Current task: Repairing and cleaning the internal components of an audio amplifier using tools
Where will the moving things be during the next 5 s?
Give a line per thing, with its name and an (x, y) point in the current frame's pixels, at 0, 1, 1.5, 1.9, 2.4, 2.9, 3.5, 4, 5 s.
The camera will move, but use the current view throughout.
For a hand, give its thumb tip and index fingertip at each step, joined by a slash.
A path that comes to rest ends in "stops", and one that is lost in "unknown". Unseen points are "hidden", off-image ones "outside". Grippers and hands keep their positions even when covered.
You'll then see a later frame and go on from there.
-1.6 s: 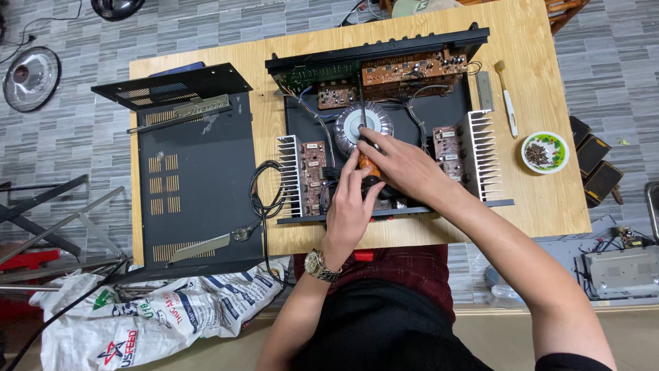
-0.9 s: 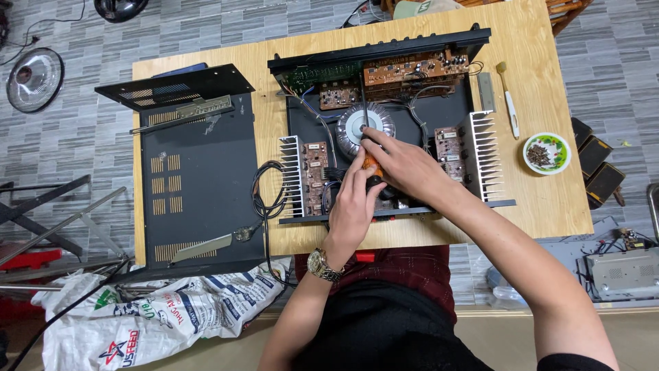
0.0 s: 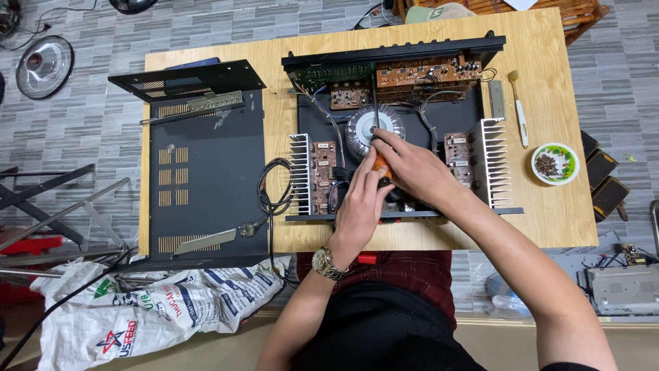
left hand: (395, 185)/(384, 172) (399, 188)/(385, 168) (400, 188)/(384, 166) (399, 187)/(384, 164) (401, 187)/(383, 163) (403, 187)/(381, 163) (393, 189)/(375, 166) (386, 195)/(374, 167) (395, 195)/(383, 165)
right hand: (396, 177)/(373, 141) (393, 163)/(373, 146) (391, 163)/(372, 146) (391, 162)/(374, 146) (394, 163)/(375, 148) (388, 166)/(373, 150) (376, 173)/(372, 152) (380, 175)/(377, 151) (410, 177)/(378, 150)

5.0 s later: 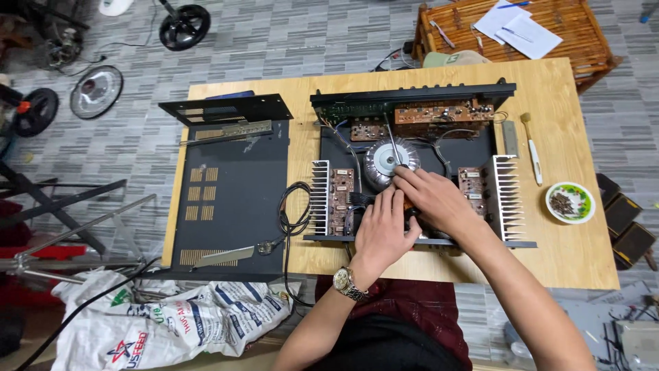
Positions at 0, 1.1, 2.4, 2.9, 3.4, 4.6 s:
orange-handled screwdriver: (399, 168) (401, 172) (396, 169) (396, 169) (402, 181) (434, 217)
left hand: (411, 221)/(400, 191) (416, 217)/(396, 191) (408, 215)/(396, 201) (398, 215)/(383, 192) (415, 215)/(398, 192) (407, 213)/(399, 184)
right hand: (426, 206)/(395, 178) (421, 208)/(393, 184) (374, 186)/(369, 183) (380, 189)/(381, 188) (409, 205)/(392, 182) (436, 228)/(443, 210)

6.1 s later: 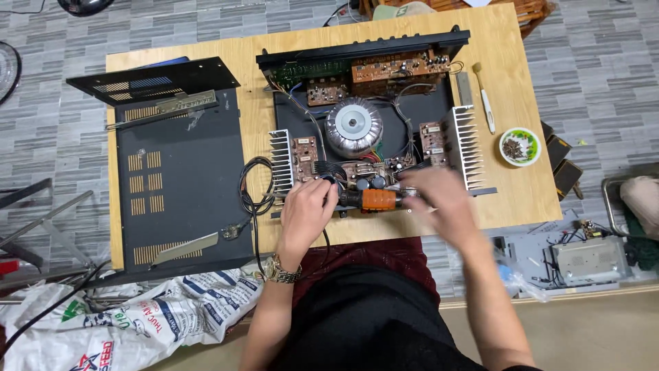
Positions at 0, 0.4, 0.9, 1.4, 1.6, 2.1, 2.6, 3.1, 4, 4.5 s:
white toothbrush with yellow head: (484, 98) (484, 98) (528, 59) (313, 93) (311, 76) (321, 66) (348, 67) (345, 79) (359, 61) (373, 52)
right hand: (402, 195)/(401, 182) (482, 109)/(503, 105) (534, 72)/(531, 79) (343, 90)/(340, 89) (337, 80)/(344, 77) (343, 65)/(350, 68) (370, 69)/(378, 72) (367, 78)/(369, 79) (377, 56)/(382, 56) (386, 45)/(390, 42)

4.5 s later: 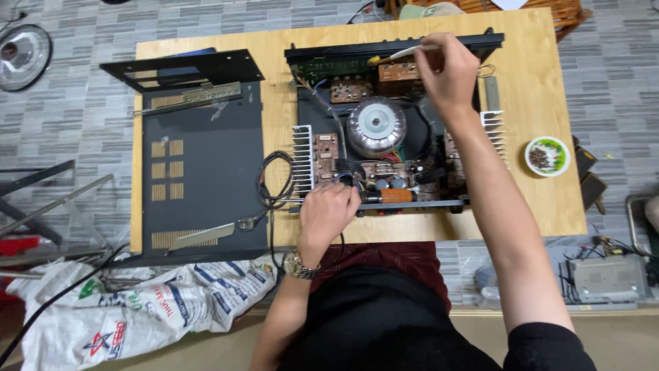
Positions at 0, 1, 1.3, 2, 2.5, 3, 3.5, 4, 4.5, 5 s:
white toothbrush with yellow head: (405, 53) (392, 63) (397, 57) (386, 59) (387, 65) (400, 57) (584, 158) (539, 151) (509, 168) (520, 165)
left hand: (354, 188)/(347, 204) (354, 187)/(347, 204) (354, 188)/(346, 202) (354, 186)/(346, 204) (353, 188)/(347, 201) (352, 188)/(346, 206) (355, 187)/(347, 202) (353, 186)/(344, 206) (353, 187)/(346, 203) (369, 185)/(357, 196)
right hand: (418, 46)/(423, 43) (398, 59)/(399, 62) (404, 55)/(403, 51) (398, 55)/(395, 50) (400, 60)/(400, 53) (411, 56)/(410, 50) (606, 170)/(603, 172) (548, 175)/(557, 167) (511, 191)/(520, 183) (518, 193)/(534, 178)

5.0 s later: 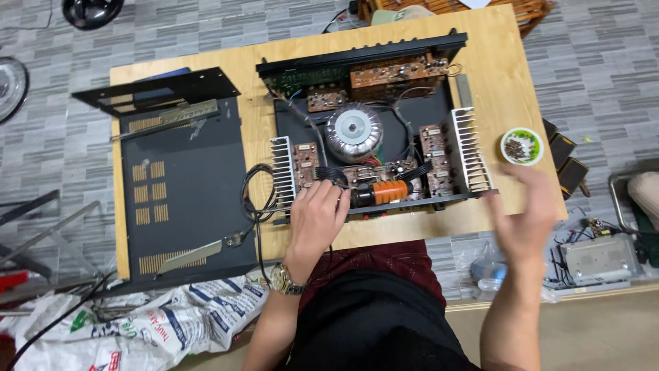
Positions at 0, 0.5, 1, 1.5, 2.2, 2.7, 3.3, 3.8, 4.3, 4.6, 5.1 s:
orange-handled screwdriver: (357, 197) (480, 199) (505, 170) (497, 170) (502, 173) stops
left hand: (348, 190)/(338, 202) (424, 249)/(406, 221) (355, 174)/(347, 169) (354, 178)/(345, 172) (377, 70)/(373, 66) (395, 80)/(388, 72) (389, 76)/(385, 72) stops
right hand: (492, 185)/(505, 170) (475, 206)/(488, 186) (502, 187)/(518, 185) (497, 187)/(514, 182) (401, 61)/(405, 65) (404, 68)/(405, 82) (408, 66)/(411, 80) (411, 67)/(417, 81) (405, 68)/(400, 70) (406, 73)/(402, 77) (407, 69)/(411, 78)

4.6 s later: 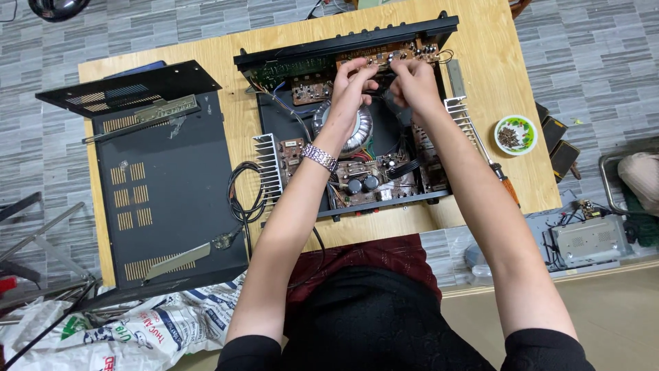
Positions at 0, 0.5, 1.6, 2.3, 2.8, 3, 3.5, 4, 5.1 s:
left hand: (376, 66)/(368, 60) (375, 68)/(368, 60) (376, 75)/(366, 62) (374, 79)/(365, 63) (374, 79)/(364, 63) (378, 80)/(366, 64) (376, 81)/(368, 65) (379, 82)/(370, 66) (379, 87)/(368, 66)
right hand: (392, 62)/(388, 66) (392, 58)/(397, 68) (392, 57)/(402, 69) (393, 57)/(403, 68) (392, 57)/(403, 68) (395, 59)/(407, 68) (397, 59)/(412, 71) (398, 60)/(414, 76) (399, 56)/(399, 65)

